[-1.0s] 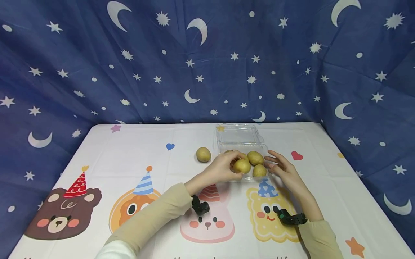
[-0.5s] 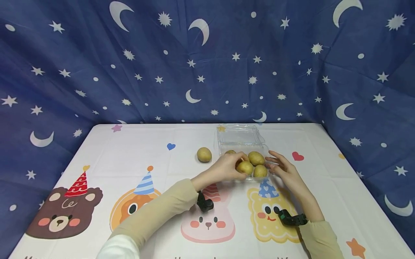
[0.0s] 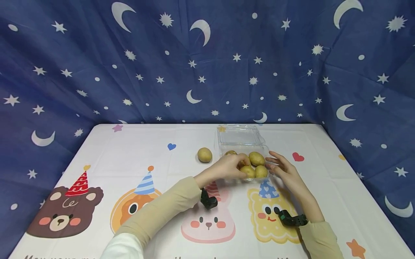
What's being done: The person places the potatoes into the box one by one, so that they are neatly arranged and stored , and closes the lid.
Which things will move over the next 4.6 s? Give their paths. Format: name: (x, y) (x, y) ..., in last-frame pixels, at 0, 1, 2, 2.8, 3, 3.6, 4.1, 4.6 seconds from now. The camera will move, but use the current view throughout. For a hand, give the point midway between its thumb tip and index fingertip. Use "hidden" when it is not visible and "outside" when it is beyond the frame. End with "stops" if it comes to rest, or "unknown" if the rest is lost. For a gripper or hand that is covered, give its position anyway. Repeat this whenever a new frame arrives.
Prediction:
left hand: (246, 171) (247, 170) (236, 166) (220, 155) (215, 151) (206, 146) (204, 146) (206, 151)

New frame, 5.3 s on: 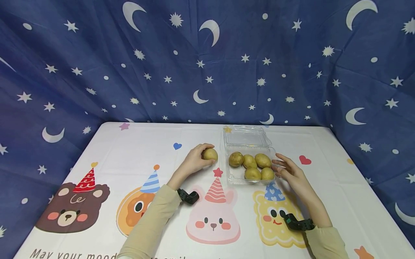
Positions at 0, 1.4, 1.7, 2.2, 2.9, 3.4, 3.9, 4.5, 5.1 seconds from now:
yellow potato: (209, 155) (210, 155) (210, 155) (212, 155) (216, 155) (219, 156) (222, 157) (228, 161) (234, 166)
left hand: (214, 154) (214, 154) (214, 154) (215, 154) (219, 155) (222, 155) (225, 156) (231, 161) (238, 166)

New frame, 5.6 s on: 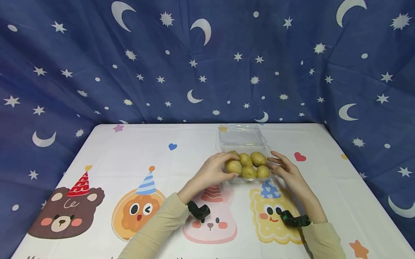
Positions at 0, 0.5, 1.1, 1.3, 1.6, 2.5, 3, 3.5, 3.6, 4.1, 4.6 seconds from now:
left hand: (237, 167) (238, 170) (237, 170) (236, 170) (236, 170) (235, 166) (234, 162) (229, 155) (228, 153) (220, 146) (216, 142)
right hand: (271, 158) (271, 158) (271, 158) (271, 158) (271, 158) (271, 158) (271, 157) (275, 156) (276, 155) (276, 150) (274, 143)

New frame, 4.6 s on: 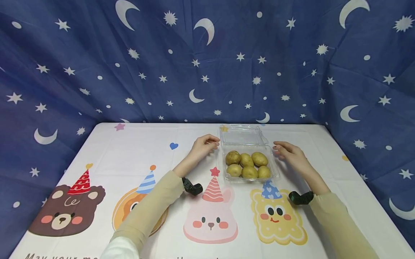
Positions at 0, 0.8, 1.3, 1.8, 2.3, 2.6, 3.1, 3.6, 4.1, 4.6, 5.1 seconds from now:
clear plastic box's hinged lid: (243, 135) (243, 135) (242, 135) (243, 134) (244, 131) (244, 128) (247, 126) (249, 127) (252, 132) (253, 138) (252, 145)
left hand: (217, 142) (221, 140) (222, 139) (222, 139) (222, 137) (222, 135) (222, 133) (224, 131) (225, 134) (226, 140) (225, 149)
right hand: (275, 143) (269, 140) (266, 140) (266, 140) (267, 139) (268, 136) (270, 133) (271, 132) (277, 133) (280, 138) (281, 144)

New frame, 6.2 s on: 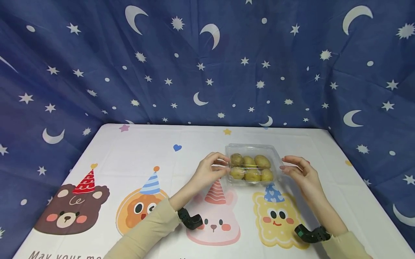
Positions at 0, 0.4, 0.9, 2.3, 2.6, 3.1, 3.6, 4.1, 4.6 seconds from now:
left hand: (229, 165) (228, 166) (228, 167) (229, 176) (231, 179) stops
right hand: (284, 163) (283, 167) (281, 170) (278, 179) stops

